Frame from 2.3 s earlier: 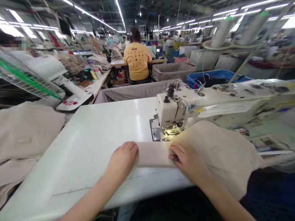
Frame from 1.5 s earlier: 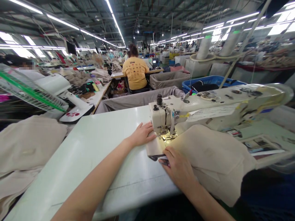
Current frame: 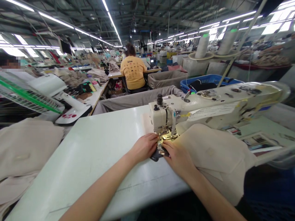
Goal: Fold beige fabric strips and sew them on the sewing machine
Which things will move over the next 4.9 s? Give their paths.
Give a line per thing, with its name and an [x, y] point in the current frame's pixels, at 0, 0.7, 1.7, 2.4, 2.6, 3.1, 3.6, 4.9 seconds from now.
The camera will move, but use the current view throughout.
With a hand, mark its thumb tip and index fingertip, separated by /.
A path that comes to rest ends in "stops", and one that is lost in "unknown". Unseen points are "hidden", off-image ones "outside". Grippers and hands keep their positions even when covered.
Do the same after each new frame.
beige fabric strip: [147, 125] [148, 123] [139, 156] [141, 156] [142, 154] [141, 152] [138, 137] [138, 166]
small metal thread snips: [165, 152] [165, 155] [167, 155] [167, 159] [167, 158] [166, 158] [165, 151] [170, 156]
left hand: [157, 144]/[161, 141] [157, 144]/[161, 139] [154, 148]/[158, 146] [158, 150]/[162, 144] [157, 149]/[161, 143] [163, 159]/[165, 155] [159, 142]/[161, 141] [147, 152]/[155, 150]
right hand: [166, 152]/[160, 146] [165, 154]/[161, 147] [165, 155]/[163, 150] [166, 158]/[163, 154] [165, 158]/[163, 153] [168, 159]/[163, 152] [163, 151]/[161, 149] [172, 155]/[165, 149]

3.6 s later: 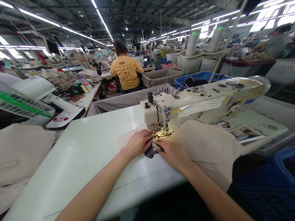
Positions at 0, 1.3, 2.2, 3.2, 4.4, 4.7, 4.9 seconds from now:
beige fabric strip: [133, 137] [133, 165] [135, 154] [135, 148] [131, 134] stops
small metal thread snips: [159, 149] [165, 153] [164, 163] [162, 154] stops
left hand: [153, 140]/[155, 138] [142, 150]/[150, 148] [157, 155]/[160, 147] [156, 147]/[158, 140] [153, 142]/[155, 137] [153, 142]/[155, 136] [152, 142]/[154, 135]
right hand: [158, 149]/[155, 146] [166, 152]/[160, 147] [172, 162]/[158, 158] [169, 153]/[158, 150] [168, 154]/[156, 147] stops

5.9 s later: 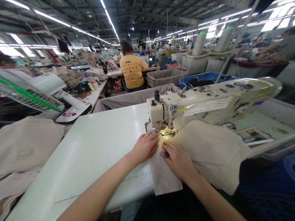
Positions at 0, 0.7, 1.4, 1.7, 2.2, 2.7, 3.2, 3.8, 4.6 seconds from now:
beige fabric strip: [163, 168] [160, 160] [157, 144] [155, 140] [155, 140] [146, 146] [139, 98] hidden hidden
beige fabric strip: [210, 150] [210, 150] [210, 150] [210, 150] [210, 150] [210, 150] [206, 146] [198, 143] [155, 157]
small metal thread snips: [165, 155] [169, 162] [168, 148] [171, 150] [170, 150] [172, 151] [196, 156] [189, 158] [178, 173]
left hand: [157, 145]/[161, 139] [161, 163]/[165, 156] [156, 149]/[159, 145] [157, 153]/[162, 147] [157, 153]/[161, 146] [151, 174]/[154, 162] [146, 143]/[148, 136] [166, 157]/[180, 147] [138, 164]/[144, 166]
right hand: [164, 154]/[161, 149] [170, 163]/[164, 155] [168, 149]/[164, 145] [173, 151]/[170, 148] [173, 151]/[169, 149] [174, 152]/[169, 149] [191, 154]/[189, 152] [190, 156]/[183, 155] [170, 182]/[162, 164]

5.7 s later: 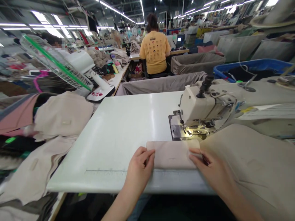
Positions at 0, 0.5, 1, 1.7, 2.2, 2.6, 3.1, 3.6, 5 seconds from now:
beige fabric strip: [173, 155] [173, 155] [173, 155] [172, 152] [172, 152] [173, 152] [177, 135] [177, 133] [174, 112]
small metal thread snips: [203, 159] [204, 160] [204, 160] [205, 154] [203, 153] [196, 156] [188, 156] [189, 154] [189, 148]
left hand: [152, 154]/[156, 152] [152, 153]/[156, 151] [151, 152]/[156, 151] [153, 149]/[155, 151] [153, 149]/[155, 151] [153, 148]/[155, 148] [178, 127]/[177, 122] [180, 125]/[181, 121] [181, 135]/[187, 132]
right hand: [192, 155]/[189, 152] [191, 155]/[191, 153] [191, 154]/[191, 153] [194, 150]/[192, 151] [194, 148]/[191, 150] [199, 157]/[192, 153] [186, 153]/[186, 149] [186, 152]/[187, 150] [188, 148]/[185, 142]

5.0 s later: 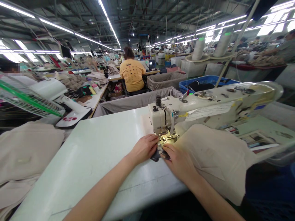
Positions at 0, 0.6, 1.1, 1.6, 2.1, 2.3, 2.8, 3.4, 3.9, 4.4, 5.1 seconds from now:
beige fabric strip: [147, 126] [145, 125] [142, 154] [141, 155] [144, 129] [144, 128] [145, 128] [142, 132] [142, 159] [142, 157] [141, 153]
small metal thread snips: [165, 155] [165, 157] [170, 161] [169, 165] [168, 162] [167, 160] [167, 160] [167, 159] [169, 161] [169, 161] [166, 157]
left hand: [157, 145]/[162, 141] [156, 145]/[160, 139] [164, 163]/[165, 160] [163, 166]/[165, 159] [153, 147]/[155, 138] [153, 146]/[155, 138] [154, 146]/[155, 136] [150, 145]/[150, 142] [161, 156]/[164, 149] [160, 155]/[163, 148] [164, 157]/[164, 154]
right hand: [164, 156]/[162, 150] [166, 158]/[162, 152] [170, 160]/[165, 155] [171, 164]/[165, 158] [168, 161]/[163, 157] [167, 159]/[163, 156] [167, 159]/[164, 155] [167, 158]/[163, 155] [169, 161]/[166, 157] [168, 160]/[165, 158] [169, 158]/[164, 152]

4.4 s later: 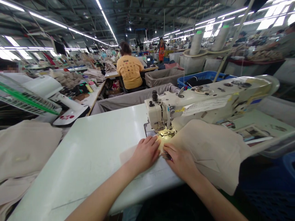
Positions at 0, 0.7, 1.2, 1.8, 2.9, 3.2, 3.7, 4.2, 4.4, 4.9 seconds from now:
beige fabric strip: [140, 153] [138, 149] [136, 135] [135, 136] [148, 151] [148, 151] [138, 148] [138, 148] [139, 147] [140, 143]
small metal thread snips: [166, 156] [163, 152] [163, 148] [163, 152] [176, 156] [169, 161] [167, 156] stops
left hand: [158, 151]/[160, 143] [161, 152]/[162, 149] [157, 139]/[159, 137] [155, 139]/[158, 134] [135, 146]/[131, 147] [135, 148]/[132, 149] [159, 148]/[161, 142] [160, 147]/[162, 140] [159, 146]/[161, 139] [160, 155]/[162, 152]
right hand: [166, 154]/[163, 153] [166, 153]/[161, 147] [162, 149]/[159, 144] [163, 152]/[160, 145] [176, 156]/[167, 147] [176, 163]/[164, 158] [173, 158]/[161, 153] [173, 157]/[162, 153] [173, 155]/[161, 150] [174, 158]/[162, 150]

